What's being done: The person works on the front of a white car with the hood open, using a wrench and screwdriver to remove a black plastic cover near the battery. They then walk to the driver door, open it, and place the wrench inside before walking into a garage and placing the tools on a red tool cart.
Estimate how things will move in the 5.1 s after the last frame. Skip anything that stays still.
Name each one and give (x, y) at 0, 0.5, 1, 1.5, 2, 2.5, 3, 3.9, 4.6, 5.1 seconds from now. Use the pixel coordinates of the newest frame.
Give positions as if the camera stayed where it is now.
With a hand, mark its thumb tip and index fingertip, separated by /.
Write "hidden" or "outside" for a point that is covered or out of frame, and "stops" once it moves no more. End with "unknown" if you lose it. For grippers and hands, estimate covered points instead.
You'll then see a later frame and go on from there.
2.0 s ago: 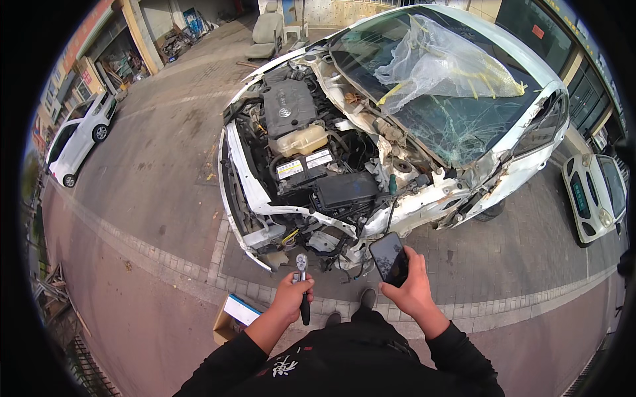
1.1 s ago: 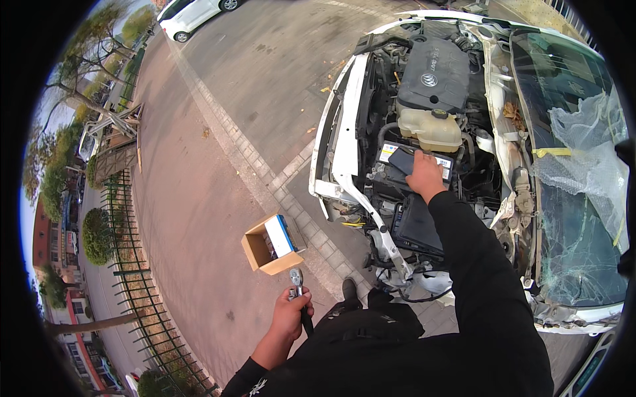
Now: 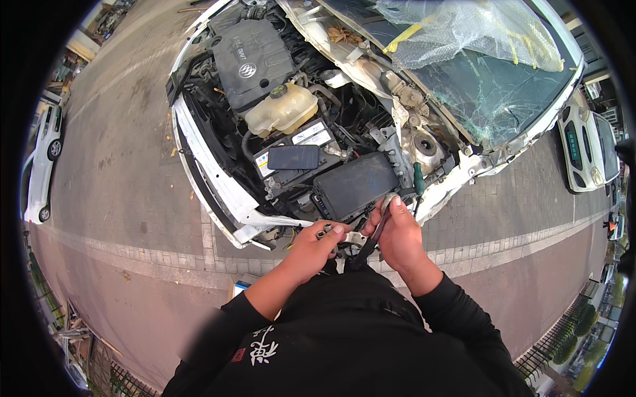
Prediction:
ratchet wrench with black grip: (376, 234) (379, 241) (383, 236) (318, 233) (292, 243) (305, 196) (322, 175) (329, 186) (333, 228) (276, 297)
green-handled screwdriver: (417, 173) (417, 173) (417, 173) (417, 169) (395, 194) (387, 193) (383, 173) (381, 160) (342, 234) (290, 303)
small metal sockets: (325, 232) (339, 216) (345, 231) hidden hidden hidden hidden hidden hidden hidden
left hand: (339, 225)/(347, 228) (352, 210)/(358, 207) (355, 221)/(360, 219) (329, 240)/(329, 238) (303, 248)/(301, 246) (318, 215)/(317, 203) (327, 192)/(321, 189) (330, 207)/(326, 201) (343, 244)/(345, 231) (282, 291)/(284, 291)
right hand: (398, 197)/(378, 205) (391, 223)/(368, 238) (394, 214)/(382, 215) (413, 174)/(428, 163) (391, 205)/(398, 189) (377, 211)/(394, 192) (382, 183)/(391, 173) (379, 178)/(392, 156) (343, 244)/(340, 227) (345, 235)/(352, 218)

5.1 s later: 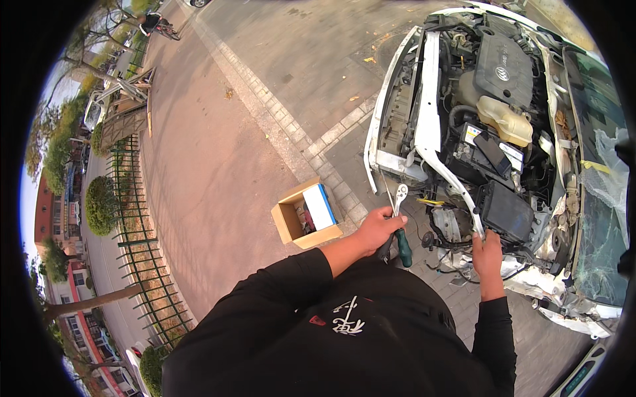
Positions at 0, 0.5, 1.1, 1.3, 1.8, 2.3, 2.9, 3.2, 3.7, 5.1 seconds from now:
ratchet wrench with black grip: (395, 216) (287, 153) (305, 141) (301, 142) (292, 137) (330, 130) (338, 158) (397, 153) (467, 172) (377, 155)
green-handled screwdriver: (399, 232) (296, 164) (307, 153) (302, 155) (294, 146) (332, 142) (343, 169) (398, 167) (462, 181) (378, 168)
black plastic fuse box cover: (508, 211) (508, 211) (508, 211) (508, 211) (508, 211) (503, 211) (494, 218) stops
left hand: (406, 217)/(404, 220) (296, 150)/(295, 155) (313, 142)/(308, 146) (308, 144)/(304, 147) (300, 137)/(297, 140) (339, 131)/(334, 134) (347, 157)/(344, 160) (405, 158)/(402, 159) (471, 181)/(466, 179) (383, 158)/(384, 160)
right hand: (475, 234)/(485, 230) (482, 225)/(480, 238) (483, 229)/(485, 231) (484, 232)/(486, 235) (483, 237)/(482, 241) (516, 216)/(529, 221) (514, 205)/(525, 207) (518, 207)/(532, 212) (522, 203)/(532, 211) (494, 234)/(509, 203)

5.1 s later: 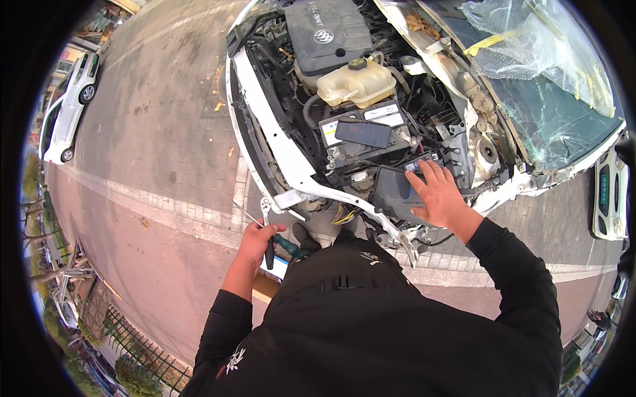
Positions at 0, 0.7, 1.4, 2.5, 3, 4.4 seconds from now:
ratchet wrench with black grip: (267, 228) (264, 233) (263, 238) (271, 233) (268, 236) (371, 170)
green-handled screwdriver: (276, 237) (274, 241) (273, 245) (281, 241) (277, 243) (370, 185)
black plastic fuse box cover: (404, 196) (409, 197) (405, 184) (412, 185) (415, 184) (410, 202)
left hand: (273, 227)/(276, 225) (270, 230)/(271, 227) (269, 235)/(271, 234) (279, 230)/(280, 228) (274, 233)/(276, 231) (379, 178)/(374, 177)
right hand: (416, 208)/(411, 170) (441, 217)/(407, 181) (437, 203)/(404, 169) (382, 168)/(387, 165) (385, 169)/(386, 164) (391, 165)/(398, 158)

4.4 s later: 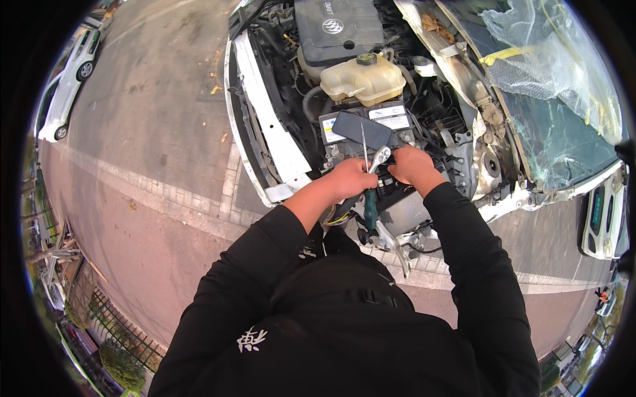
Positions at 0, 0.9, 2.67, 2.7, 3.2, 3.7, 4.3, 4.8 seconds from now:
ratchet wrench with black grip: (371, 173) (385, 166) (390, 159) (390, 159) (371, 177) (369, 188) (368, 188) (372, 183)
green-handled screwdriver: (369, 189) (383, 180) (393, 171) (393, 171) (368, 189) (370, 199) (371, 200) (376, 195)
black plastic fuse box cover: (407, 208) (417, 204) (411, 197) stops
left hand: (379, 182)/(373, 180) (393, 174)/(395, 171) (403, 162)/(403, 161) (403, 163)/(403, 162) (377, 185)/(376, 186) (377, 194)/(372, 194) (379, 193)/(376, 194) (382, 187)/(378, 187)
right hand: (391, 169)/(399, 161) (422, 186)/(461, 186) (437, 159)/(457, 179) (436, 158)/(457, 178) (433, 171)/(452, 178) (432, 163)/(447, 168) (437, 162)/(449, 164) (430, 164)/(448, 167)

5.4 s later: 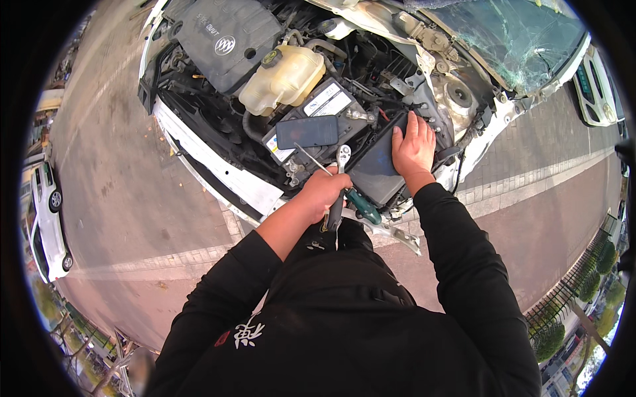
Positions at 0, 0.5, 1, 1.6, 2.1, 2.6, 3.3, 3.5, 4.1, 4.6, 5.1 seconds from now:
ratchet wrench with black grip: (340, 183) (324, 181) (338, 207) (342, 265) (331, 293) (324, 308) (361, 299) (386, 302) (497, 264) (523, 217) (499, 163)
green-handled screwdriver: (349, 192) (331, 191) (341, 208) (331, 246) (319, 268) (323, 285) (352, 275) (370, 278) (473, 252) (507, 215) (524, 166)
loose black cable: (459, 173) (459, 173) (459, 173) (462, 196) (448, 202) (459, 185) stops
left hand: (350, 182)/(348, 182) (334, 180)/(340, 176) (348, 204)/(348, 203) (348, 258)/(346, 254) (332, 287)/(332, 283) (322, 301)/(327, 299) (369, 292)/(366, 289) (395, 294)/(391, 293) (504, 261)/(500, 259) (533, 214)/(525, 214) (508, 164)/(503, 160)
right hand: (395, 129)/(412, 111) (394, 167)/(400, 153) (427, 242)/(428, 233) (456, 195)/(453, 197) (445, 211)/(439, 201) (441, 248)/(442, 239) (442, 283)/(444, 275) (449, 276)/(451, 269) (516, 254)/(509, 241) (526, 236)/(521, 226) (533, 181)/(529, 177)

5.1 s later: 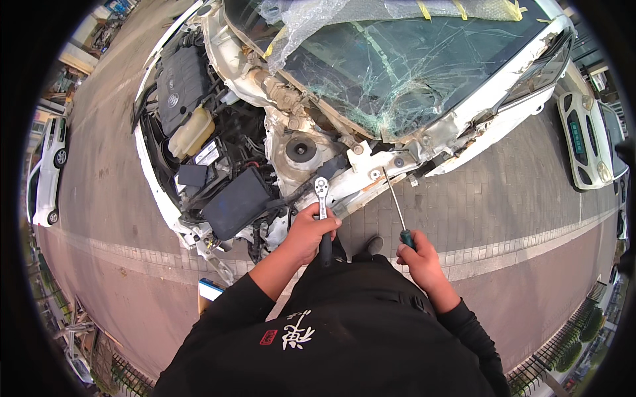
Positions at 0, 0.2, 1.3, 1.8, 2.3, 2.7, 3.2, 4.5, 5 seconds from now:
ratchet wrench with black grip: (324, 219) (314, 218) (280, 161) (281, 158) (285, 160) (276, 164) hidden (260, 201) (263, 194)
green-handled screwdriver: (404, 230) (400, 221) (303, 158) stops
left hand: (339, 221)/(334, 217) (329, 219)/(329, 210) (290, 165)/(283, 160) (299, 165)/(276, 150) (305, 173)/(291, 152) (295, 172)/(280, 156) (299, 171)/(278, 153) (271, 210)/(256, 203) (275, 209)/(262, 201)
right hand: (401, 247)/(401, 243) (399, 234)/(398, 231) (353, 232)/(348, 207) (366, 227)/(361, 211) (365, 227)/(361, 215) (362, 228)/(361, 218) (361, 227)/(361, 221) (296, 177)/(294, 171) (284, 181)/(282, 175)

